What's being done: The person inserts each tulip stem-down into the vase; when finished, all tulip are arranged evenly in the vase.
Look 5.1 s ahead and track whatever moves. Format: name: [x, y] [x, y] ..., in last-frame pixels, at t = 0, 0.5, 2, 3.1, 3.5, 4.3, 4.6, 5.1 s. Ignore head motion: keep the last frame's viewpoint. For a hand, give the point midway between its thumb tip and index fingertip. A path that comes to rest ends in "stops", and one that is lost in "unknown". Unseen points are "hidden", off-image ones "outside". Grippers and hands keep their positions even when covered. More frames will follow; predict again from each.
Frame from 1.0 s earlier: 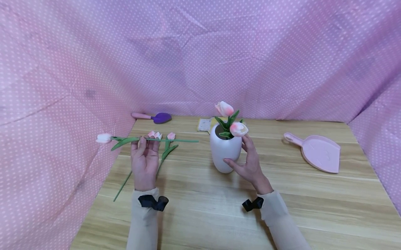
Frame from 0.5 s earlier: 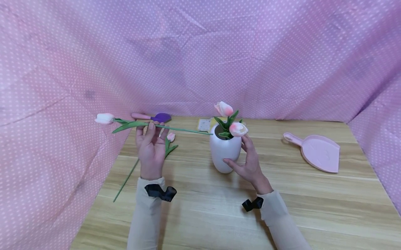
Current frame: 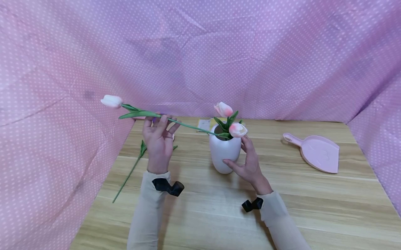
white-pink artificial tulip: [152, 115] [154, 111] [185, 112] [193, 113] [195, 113] [197, 113] [202, 117] [206, 122]
left hand: [160, 114] [165, 111] [194, 114] [195, 116] [190, 111] [195, 112] [201, 118] [209, 122]

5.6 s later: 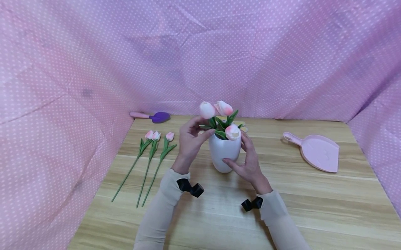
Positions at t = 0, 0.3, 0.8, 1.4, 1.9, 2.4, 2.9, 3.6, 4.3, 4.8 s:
pink artificial tulip: [161, 160] [161, 160] [161, 160] [161, 160] [161, 160] [161, 160] [161, 160] [164, 163] stops
left hand: [210, 124] [201, 123] [150, 118] [155, 144] [156, 158] [158, 163] [158, 163] [163, 167] [167, 166] [167, 165]

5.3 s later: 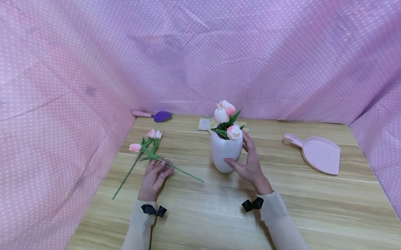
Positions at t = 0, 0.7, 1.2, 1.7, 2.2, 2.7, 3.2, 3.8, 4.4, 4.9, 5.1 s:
pink artificial tulip: [162, 160] [152, 157] [142, 149] [141, 137] [147, 126] [153, 119] [163, 112] [177, 122] [189, 124] [203, 126] [211, 127]
left hand: [161, 161] [151, 157] [142, 148] [141, 135] [151, 124] [159, 118] [171, 114] [186, 124] [199, 127] [211, 130] [208, 129]

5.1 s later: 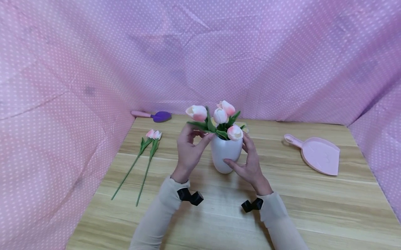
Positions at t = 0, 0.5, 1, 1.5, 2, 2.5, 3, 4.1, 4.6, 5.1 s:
pink artificial tulip: [211, 127] [210, 128] [212, 127] [212, 127] [211, 127] [216, 129] [219, 131] stops
left hand: [208, 129] [200, 121] [206, 117] [204, 116] [205, 121] [216, 124] [206, 121] [145, 125] [143, 142] [146, 155]

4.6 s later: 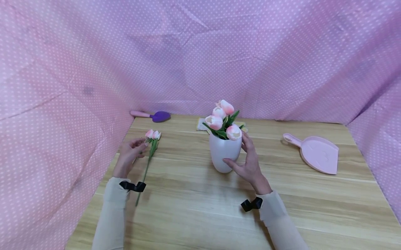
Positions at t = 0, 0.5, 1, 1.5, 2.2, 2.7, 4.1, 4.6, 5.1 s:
pale pink artificial tulip: [149, 160] [149, 160] [149, 160] [149, 159] [150, 159] [150, 159] [152, 149] [148, 145] [145, 144]
left hand: [143, 142] [145, 155] [149, 162] [147, 162] [148, 163] [148, 162] [149, 150] [145, 147] [141, 145]

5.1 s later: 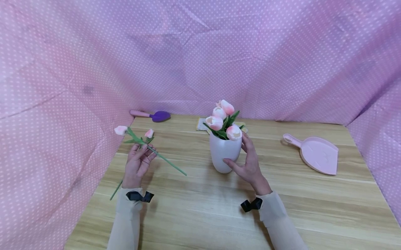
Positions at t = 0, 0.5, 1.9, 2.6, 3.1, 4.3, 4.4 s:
pale pink artificial tulip: [145, 144] [138, 137] [148, 112] [160, 109] [162, 106] [154, 99] [156, 100]
left hand: [141, 144] [135, 136] [146, 110] [161, 107] [164, 104] [155, 97] [158, 98]

